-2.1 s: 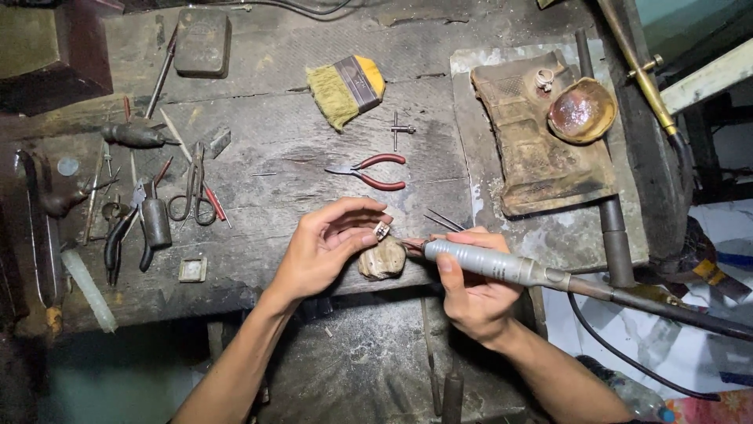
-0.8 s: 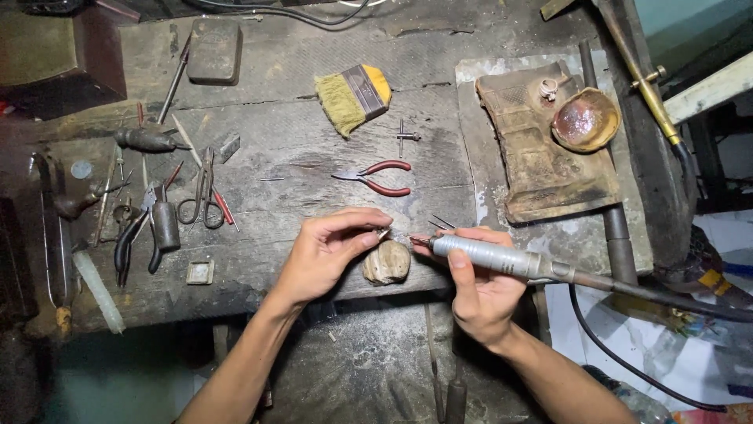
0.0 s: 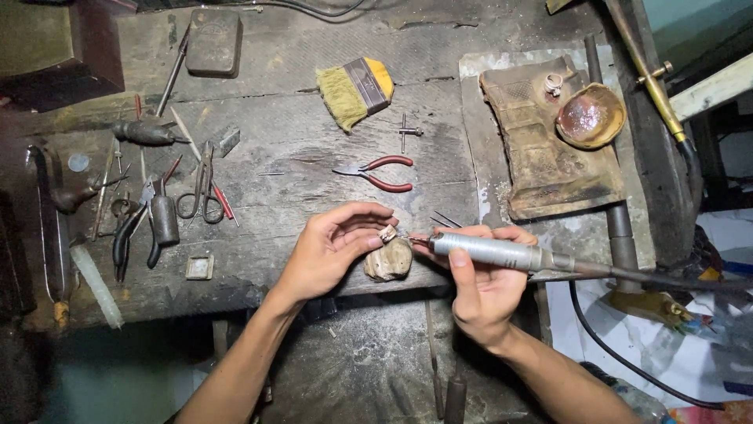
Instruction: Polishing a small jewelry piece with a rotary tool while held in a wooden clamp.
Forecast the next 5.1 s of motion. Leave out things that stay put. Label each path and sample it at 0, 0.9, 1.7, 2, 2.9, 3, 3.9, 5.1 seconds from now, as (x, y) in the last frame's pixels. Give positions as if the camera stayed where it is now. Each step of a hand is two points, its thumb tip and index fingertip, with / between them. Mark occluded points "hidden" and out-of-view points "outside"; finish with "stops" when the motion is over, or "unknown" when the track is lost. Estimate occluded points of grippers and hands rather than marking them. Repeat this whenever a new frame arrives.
gray rotary tool handpiece: (495, 252) (495, 239) (479, 268) (479, 266) (473, 266) (470, 267) (472, 265) (495, 259)
left hand: (382, 240)/(388, 210) (382, 240)/(390, 224) (387, 241)/(389, 235) (388, 241)/(388, 237) (387, 243)/(387, 242) (387, 242)/(385, 242) (388, 245)/(385, 245) (388, 242)/(389, 235)
right hand: (458, 251)/(496, 240) (458, 242)/(479, 224) (434, 260)/(461, 251) (436, 260)/(462, 250) (427, 258)/(440, 245) (422, 259)/(434, 244) (417, 257)/(429, 243) (463, 260)/(509, 256)

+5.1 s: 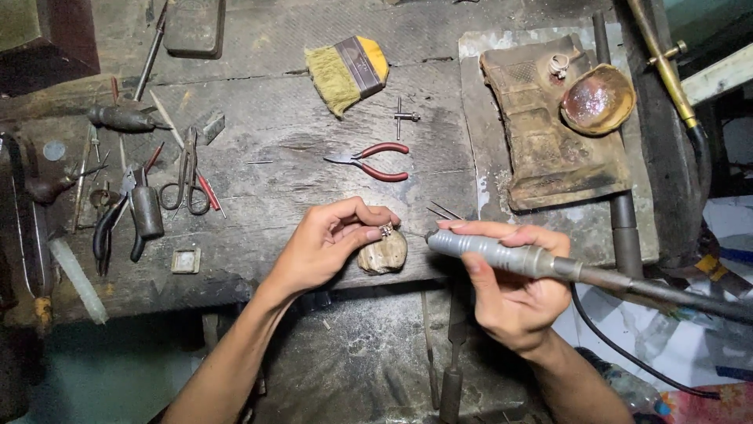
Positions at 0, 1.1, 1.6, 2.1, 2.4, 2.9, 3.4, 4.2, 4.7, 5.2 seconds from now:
gray rotary tool handpiece: (494, 253) (474, 249) (476, 249) (502, 264) (498, 260) (490, 254) (479, 256) (476, 251) (470, 254) (465, 257)
left hand: (382, 233)/(384, 227) (384, 233)/(384, 232) (385, 233)/(385, 230) (377, 230)/(371, 212) (379, 235)/(370, 210) (381, 237)/(372, 214) (380, 230)/(390, 222) (380, 231)/(372, 236) stops
right hand: (461, 254)/(509, 250) (420, 253)/(452, 239) (426, 249)/(454, 232) (474, 263)/(514, 253) (471, 258)/(511, 248) (465, 254)/(502, 244) (446, 256)/(481, 244) (444, 251)/(480, 239) (435, 256)/(469, 241) (420, 262)/(455, 240)

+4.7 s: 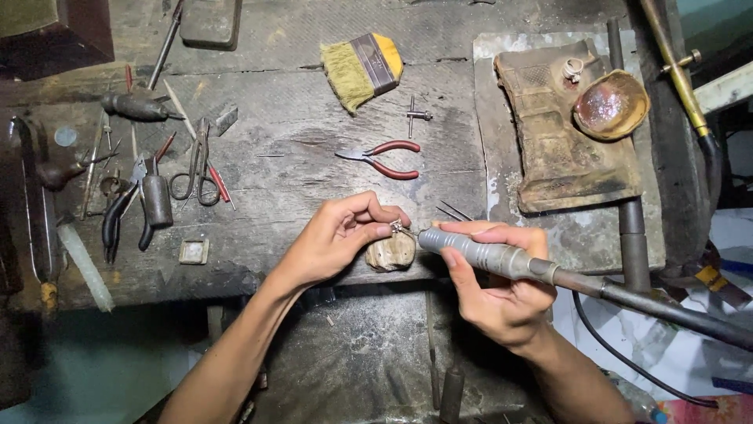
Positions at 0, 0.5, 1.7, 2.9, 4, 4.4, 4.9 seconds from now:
gray rotary tool handpiece: (482, 253) (476, 256) (479, 254) (500, 266) (477, 277) stops
left hand: (390, 228)/(382, 233) (390, 228)/(379, 234) (390, 229)/(377, 233) (389, 230)/(383, 205) (391, 238)/(383, 217) stops
right hand: (446, 254)/(482, 240) (430, 260)/(468, 238) (436, 258)/(469, 237) (461, 263)/(503, 252) (445, 278)/(482, 264) (441, 279)/(477, 266) (439, 279)/(476, 268)

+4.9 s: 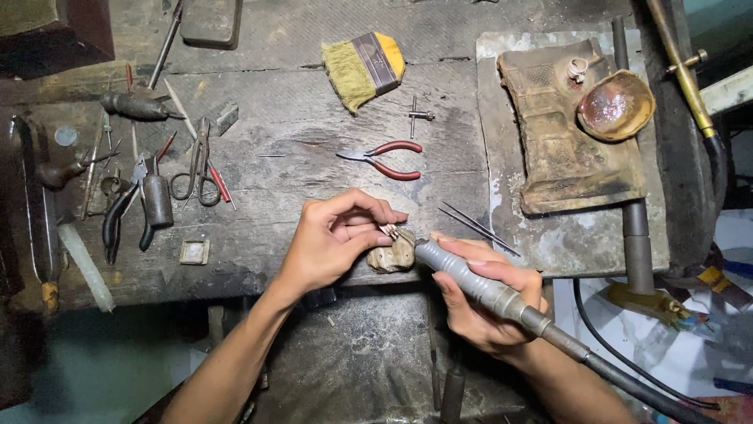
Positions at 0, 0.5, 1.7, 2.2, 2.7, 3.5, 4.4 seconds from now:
gray rotary tool handpiece: (475, 283) (493, 278) (481, 258) (476, 251) (477, 253) (475, 256) (526, 269)
left hand: (390, 238)/(388, 220) (385, 225)/(405, 216) (390, 230)/(394, 227) (393, 231)/(394, 230) (394, 232)/(394, 232) (392, 232)/(394, 230) (388, 225)/(400, 205)
right hand: (440, 282)/(478, 271) (459, 276)/(499, 268) (439, 251)/(477, 246) (433, 248)/(468, 238) (434, 250)/(467, 238) (427, 253)/(459, 241) (504, 263)/(546, 252)

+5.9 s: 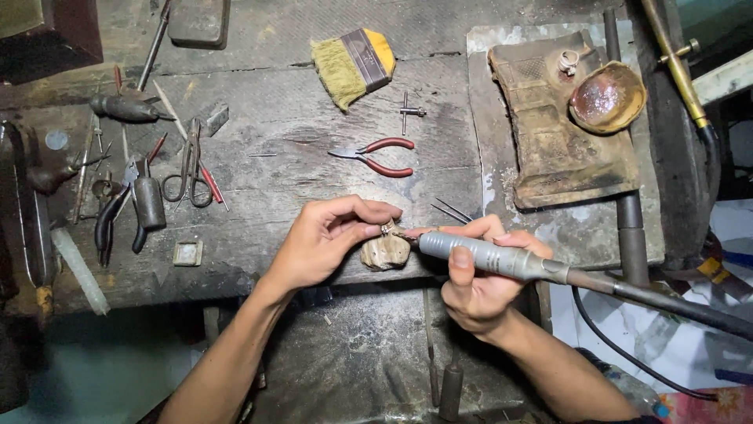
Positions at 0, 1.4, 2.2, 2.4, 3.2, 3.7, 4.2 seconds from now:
gray rotary tool handpiece: (485, 254) (474, 253) (469, 253) (469, 252) (467, 253) (484, 260) (476, 255)
right hand: (462, 250)/(499, 242) (438, 245)/(485, 240) (424, 244)/(440, 232) (423, 241)/(439, 231) (419, 245)/(434, 230) (440, 250)/(449, 234) (431, 249)/(442, 237)

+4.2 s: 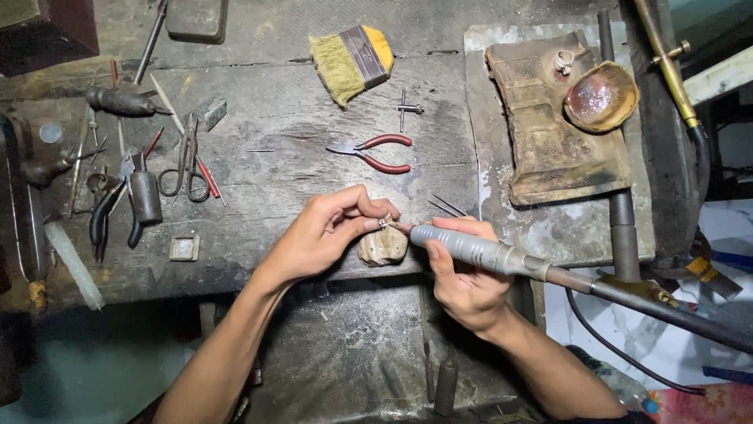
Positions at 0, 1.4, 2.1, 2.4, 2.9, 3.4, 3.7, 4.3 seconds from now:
gray rotary tool handpiece: (473, 250) (513, 252) (482, 258) (475, 255) (466, 251) (464, 249) (463, 250) (485, 251)
right hand: (429, 244)/(439, 232) (464, 243)/(536, 231) (454, 256)/(495, 249) (448, 252)/(486, 248) (426, 248)/(458, 237) (423, 249)/(452, 235) (420, 248)/(449, 234) (442, 245)/(480, 240)

